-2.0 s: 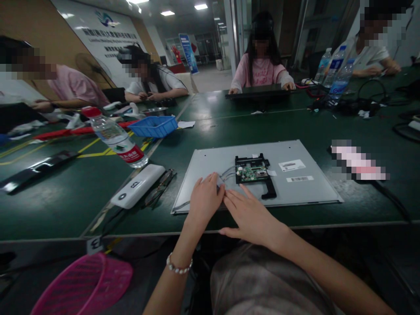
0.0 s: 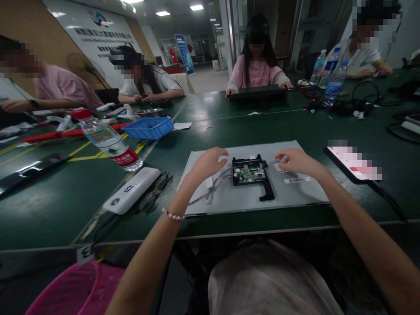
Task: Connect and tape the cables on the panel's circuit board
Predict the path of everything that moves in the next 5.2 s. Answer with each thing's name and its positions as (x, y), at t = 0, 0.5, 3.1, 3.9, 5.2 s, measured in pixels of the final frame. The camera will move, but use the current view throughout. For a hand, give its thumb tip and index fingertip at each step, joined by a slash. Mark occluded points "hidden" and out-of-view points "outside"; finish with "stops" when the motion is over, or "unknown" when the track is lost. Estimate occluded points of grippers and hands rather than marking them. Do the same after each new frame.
left hand: (225, 160)/(228, 156) (255, 156)/(255, 156) (302, 288)/(319, 240) (240, 185)/(236, 154) (236, 179)/(232, 150)
right hand: (279, 165)/(276, 161) (278, 166)/(274, 164) (278, 166)/(274, 163) (267, 156)/(265, 154) (273, 154)/(272, 152)

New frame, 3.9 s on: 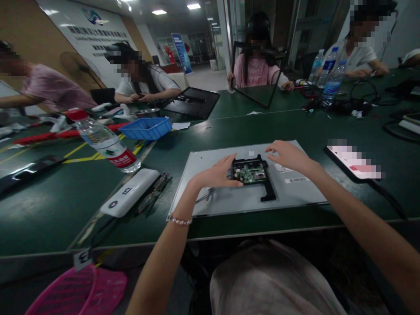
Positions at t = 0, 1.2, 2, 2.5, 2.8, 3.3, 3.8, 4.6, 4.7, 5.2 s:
small white tape piece: (252, 153) hidden (269, 152) (268, 154) hidden hidden hidden (253, 157) stops

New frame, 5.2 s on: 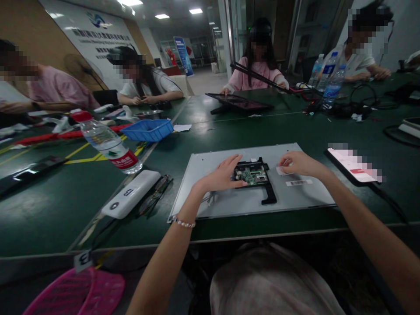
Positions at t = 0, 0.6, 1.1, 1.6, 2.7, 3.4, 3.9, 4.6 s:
short white tape strip: (281, 171) (275, 169) (271, 175) (272, 175) stops
left hand: (246, 184)/(242, 156) (261, 186)/(268, 170) (265, 186)/(272, 177) (266, 185)/(273, 179) (256, 176)/(263, 161) (230, 169)/(235, 161) (262, 174)/(272, 168) (267, 184)/(274, 183)
right hand: (282, 169)/(281, 168) (278, 170)/(278, 169) (273, 175)/(274, 174) (273, 176)/(272, 174) (277, 168)/(276, 169) (278, 177)/(275, 177) (277, 175)/(274, 175) (275, 178)/(270, 175)

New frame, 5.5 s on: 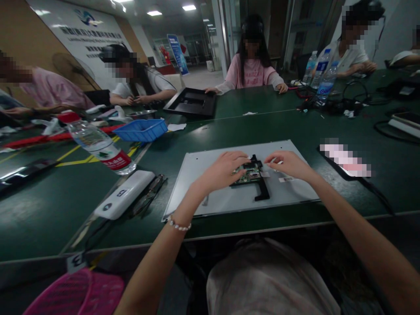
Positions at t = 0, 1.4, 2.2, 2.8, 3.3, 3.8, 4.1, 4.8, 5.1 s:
long white tape strip: hidden (214, 190) (212, 189) (213, 189) (214, 190) (214, 190) (214, 190) (206, 181) (206, 178)
short white tape strip: (266, 174) (266, 174) (266, 174) (266, 174) (265, 174) (264, 175) (266, 176) (268, 176) (273, 169)
left hand: (245, 171)/(252, 164) (207, 180)/(207, 178) (211, 192)/(213, 186) (214, 190)/(213, 183) (213, 179)/(211, 168) (230, 164)/(229, 157) (213, 170)/(210, 164) (200, 169)/(204, 172) (206, 165)/(208, 161)
right hand: (270, 166)/(265, 165) (224, 204)/(214, 190) (213, 231)/(212, 200) (219, 230)/(217, 207) (257, 171)/(251, 171) (266, 174)/(262, 172) (268, 174)/(265, 175) (273, 176)/(272, 177) (277, 167)/(277, 168)

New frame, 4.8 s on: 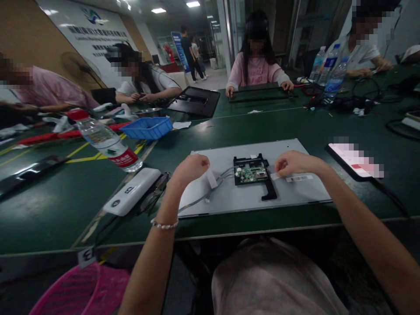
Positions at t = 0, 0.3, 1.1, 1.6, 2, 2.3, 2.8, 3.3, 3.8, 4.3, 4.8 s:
short white tape strip: (274, 175) (280, 168) (279, 165) (279, 166) (280, 166) (280, 167) (280, 170) (280, 170) (280, 170) hidden hidden
small white tape piece: (254, 157) (254, 157) (255, 155) (252, 153) (250, 154) (250, 154) (250, 154) (249, 154) (245, 155) (241, 156) (239, 157)
left hand: (206, 167)/(209, 170) (211, 162)/(213, 158) (254, 156)/(253, 159) (254, 155)/(250, 153) (244, 181)/(245, 148) (239, 191)/(243, 154) (236, 186)/(238, 152) (236, 187)/(239, 152) stops
right hand: (280, 175)/(279, 176) (284, 166)/(283, 167) (277, 167)/(272, 165) (278, 165)/(274, 164) (280, 169)/(274, 164) (280, 169)/(279, 167) (274, 159)/(269, 157) (252, 156)/(251, 155) (253, 152)/(253, 154) (244, 154)/(245, 158) (244, 159)/(242, 161)

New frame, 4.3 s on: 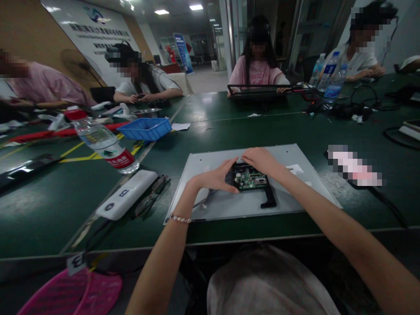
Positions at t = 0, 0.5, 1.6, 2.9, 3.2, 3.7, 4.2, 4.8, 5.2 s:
short white tape strip: hidden hidden hidden (281, 176) (277, 179) (271, 181) stops
right hand: (244, 159)/(244, 162) (244, 163)/(241, 166) (243, 165)/(239, 164) (282, 174)/(281, 174) (278, 176)/(276, 177) (275, 179)/(269, 175) (275, 180)/(268, 172) (276, 182)/(272, 182) (278, 179)/(274, 178)

